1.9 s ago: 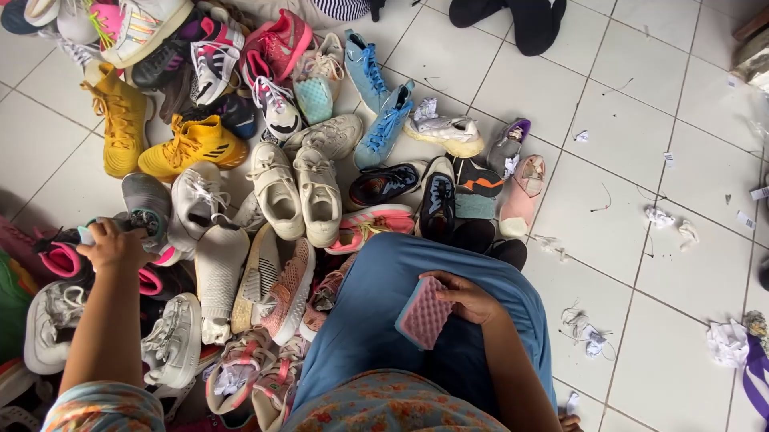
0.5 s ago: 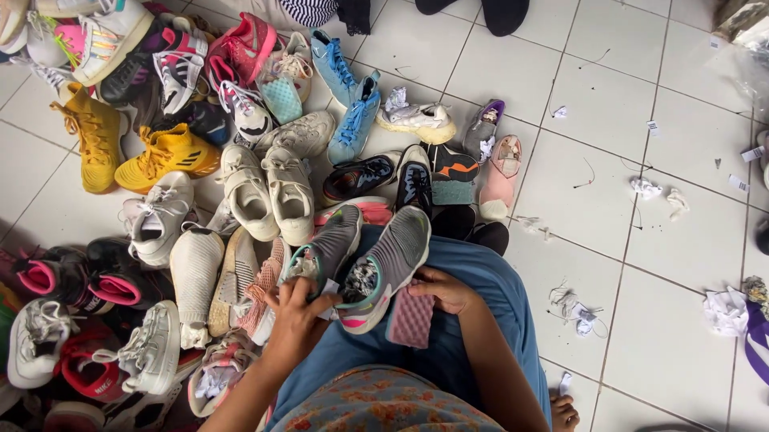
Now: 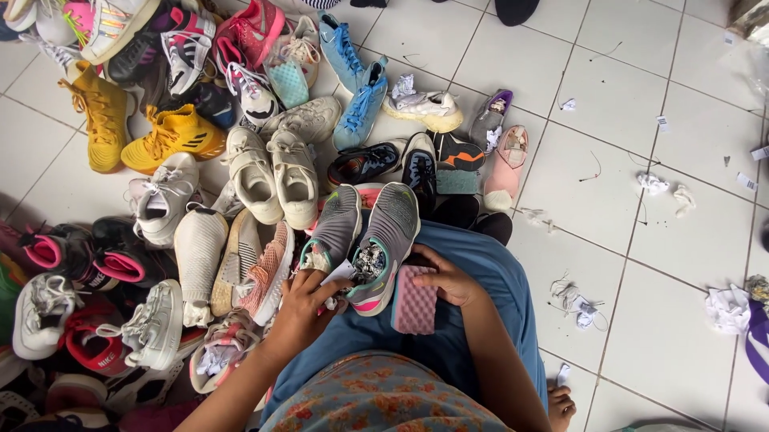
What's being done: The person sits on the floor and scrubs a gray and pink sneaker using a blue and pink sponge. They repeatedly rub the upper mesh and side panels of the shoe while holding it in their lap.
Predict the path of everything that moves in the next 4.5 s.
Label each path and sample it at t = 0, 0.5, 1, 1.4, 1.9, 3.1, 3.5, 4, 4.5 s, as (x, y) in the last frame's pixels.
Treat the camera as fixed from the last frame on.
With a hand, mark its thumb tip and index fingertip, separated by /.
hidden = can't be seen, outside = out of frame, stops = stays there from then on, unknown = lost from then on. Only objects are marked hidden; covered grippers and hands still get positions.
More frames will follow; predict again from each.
blue and pink sponge: (415, 300) (420, 293) (418, 297) (409, 304) (478, 357) (395, 249) (420, 213) (419, 217) (428, 208)
gray and pink sneaker: (333, 235) (330, 237) (332, 237) (333, 236) (330, 248) (354, 245) (352, 244) (357, 243) (361, 241)
gray and pink sneaker with white tag: (383, 248) (378, 249) (379, 251) (380, 249) (430, 292) (425, 300) stops
left hand: (346, 302)/(350, 285) (331, 308)/(346, 285) (326, 304)/(348, 297) (329, 304)/(350, 296) (337, 311)/(347, 294) (316, 289)/(328, 259) (369, 278)/(341, 246) (369, 262)/(350, 238) (362, 252)/(356, 245)
right hand: (416, 282)/(408, 249) (404, 265)/(397, 250) (390, 261)/(398, 255) (380, 269)/(397, 250) (450, 316)/(455, 292) (384, 280)/(413, 239) (410, 230)/(436, 205) (414, 239)/(427, 208) (419, 236)/(433, 203)

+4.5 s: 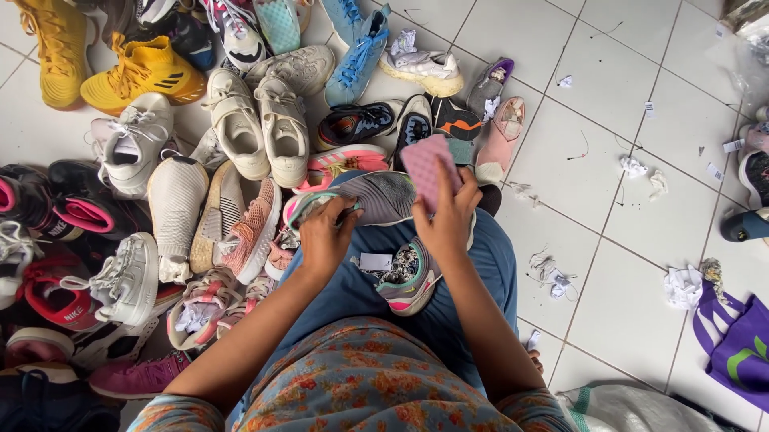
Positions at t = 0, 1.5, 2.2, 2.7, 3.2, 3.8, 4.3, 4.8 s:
blue and pink sponge: (430, 170) (394, 168) (371, 163) (395, 196) (418, 191) (414, 174) (397, 191) (402, 173)
left hand: (358, 212)/(352, 205) (364, 228)/(361, 225) (360, 227)/(358, 222) (372, 216)/(359, 196) (374, 218)/(358, 195) (371, 217)/(359, 204) (370, 214)/(359, 200) (369, 221)/(366, 211)
right hand: (417, 199)/(437, 165) (394, 192)/(388, 161) (372, 181)/(367, 153) (386, 212)/(389, 183) (407, 211)/(414, 180) (405, 196)/(410, 165) (388, 210)/(391, 181) (398, 189)/(399, 161)

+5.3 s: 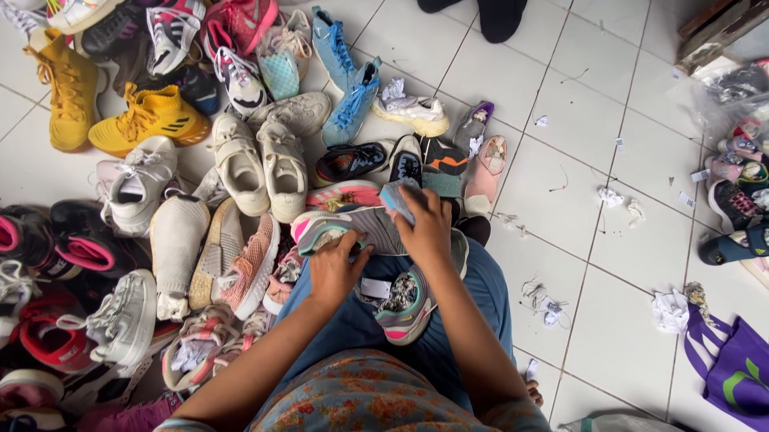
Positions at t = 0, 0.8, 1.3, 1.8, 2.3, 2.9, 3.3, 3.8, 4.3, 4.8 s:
blue and pink sponge: (401, 200) (421, 209) (393, 218) (392, 218) (386, 219) (389, 213) (402, 206) (398, 206) (411, 208) (385, 207)
gray and pink sneaker: (359, 230) (372, 217) (382, 213) (373, 222) (363, 208) (367, 208) (368, 211) (374, 195) (358, 229) (354, 237)
left hand: (367, 248)/(361, 239) (367, 219)/(361, 217) (361, 207)/(356, 206) (354, 207)/(348, 208) (338, 201)/(333, 200) (346, 201)/(343, 200) (348, 202)/(345, 203) (364, 206)/(359, 200) (362, 245)/(366, 246) (365, 259)/(369, 259)
right hand: (397, 216)/(401, 190) (405, 224)/(420, 199) (379, 239)/(388, 214) (382, 232)/(389, 206) (375, 244)/(385, 213) (382, 233)/(385, 205) (393, 224)/(399, 197) (386, 227)/(392, 197) (406, 229)/(406, 202) (383, 228)/(377, 197)

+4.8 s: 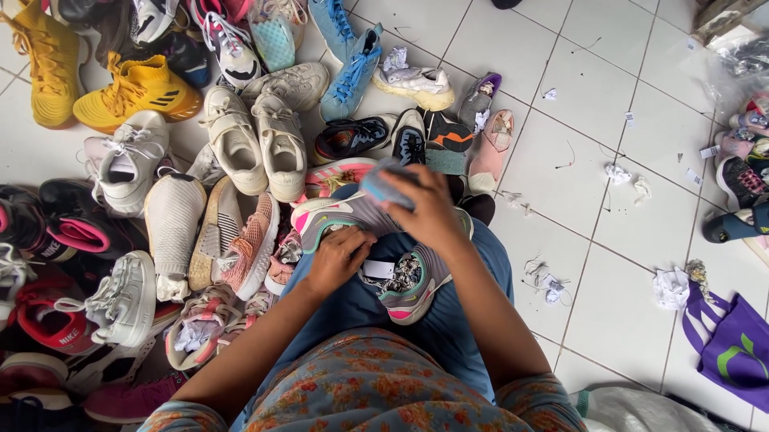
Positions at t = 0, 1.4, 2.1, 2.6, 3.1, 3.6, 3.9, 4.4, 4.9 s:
blue and pink sponge: (389, 186) (429, 192) (431, 182) (389, 198) (441, 174) (415, 182) (414, 187) (365, 197) (354, 174)
gray and pink sneaker: (357, 217) (365, 208) (374, 183) (386, 160) (375, 160) (362, 188) (362, 209) stops
left hand: (369, 240)/(373, 240) (373, 234)/(369, 211) (371, 194)/(360, 184) (360, 174)/(352, 164) (363, 182)/(352, 176) (373, 210)/(374, 211) (368, 233)/(370, 235) (369, 237)/(373, 235) (368, 239)/(371, 236)
right hand: (388, 208)/(382, 176) (419, 205)/(427, 181) (415, 194)/(428, 172) (374, 221)/(386, 194) (422, 190)/(439, 162) (407, 206)/(409, 172) (410, 207)/(411, 178) (370, 216)/(355, 187) (361, 194)/(343, 171)

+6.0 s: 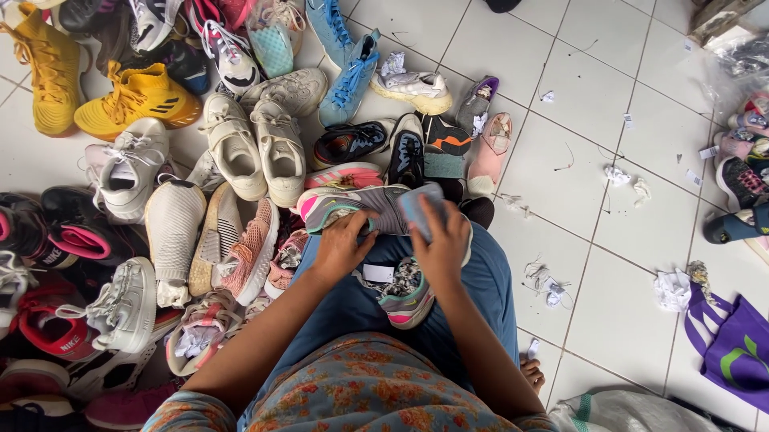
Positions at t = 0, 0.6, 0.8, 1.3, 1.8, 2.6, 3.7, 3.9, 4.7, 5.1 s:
blue and pink sponge: (423, 210) (408, 198) (427, 198) (398, 183) (392, 188) (397, 195) (373, 211) (395, 204) (402, 195) (421, 178)
gray and pink sneaker: (364, 210) (363, 209) (364, 209) (360, 212) (358, 209) (377, 192) (368, 185) (369, 191) (367, 191) (370, 172)
left hand: (372, 232)/(376, 215) (373, 230)/(375, 212) (374, 231)/(377, 212) (374, 235)/(376, 222) (373, 230)/(375, 216) (372, 199)/(366, 188) (347, 185)/(342, 180) stops
right hand: (413, 228)/(422, 199) (398, 217)/(405, 187) (419, 216)/(427, 189) (395, 200)/(395, 173) (386, 206)/(392, 176) (381, 215)/(395, 188) (363, 232)/(369, 203) (385, 219)/(394, 191) (389, 210)/(400, 183) (407, 195)/(420, 167)

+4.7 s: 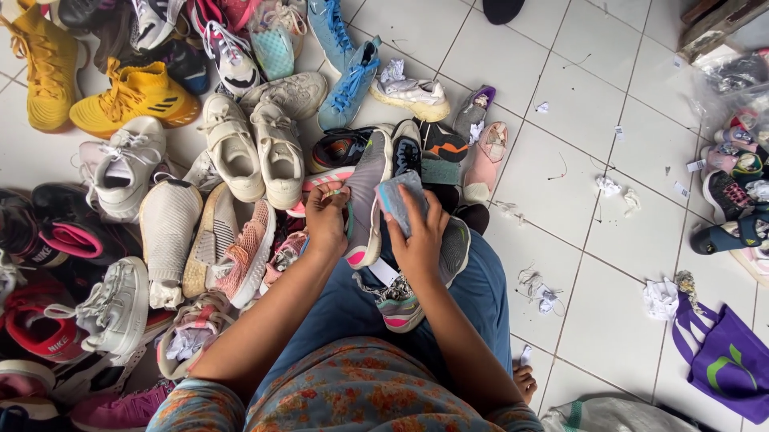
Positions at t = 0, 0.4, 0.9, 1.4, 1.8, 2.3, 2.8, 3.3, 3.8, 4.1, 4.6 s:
blue and pink sponge: (402, 202) (421, 185) (410, 190) (383, 207) (353, 211) (382, 202) (424, 204) (403, 211) (367, 203) (348, 198) (382, 194)
gray and pink sneaker: (367, 197) (371, 177) (359, 192) (353, 222) stops
left hand: (348, 189)/(342, 185) (351, 187)/(345, 180) (361, 212)/(363, 210) (365, 245)/(366, 246) (366, 251)/(369, 249) (368, 250)/(373, 248) (369, 248)/(370, 246) (369, 249)/(372, 244) (369, 247)/(376, 240) stops
right hand: (389, 216)/(400, 189) (408, 201)/(421, 174) (397, 213)/(407, 181) (380, 227)/(375, 196) (355, 232)/(339, 204) (385, 227)/(377, 193) (416, 221)/(422, 194) (399, 234)/(399, 202) (368, 223)/(359, 195) (351, 218)/(339, 192) (384, 211)/(376, 182)

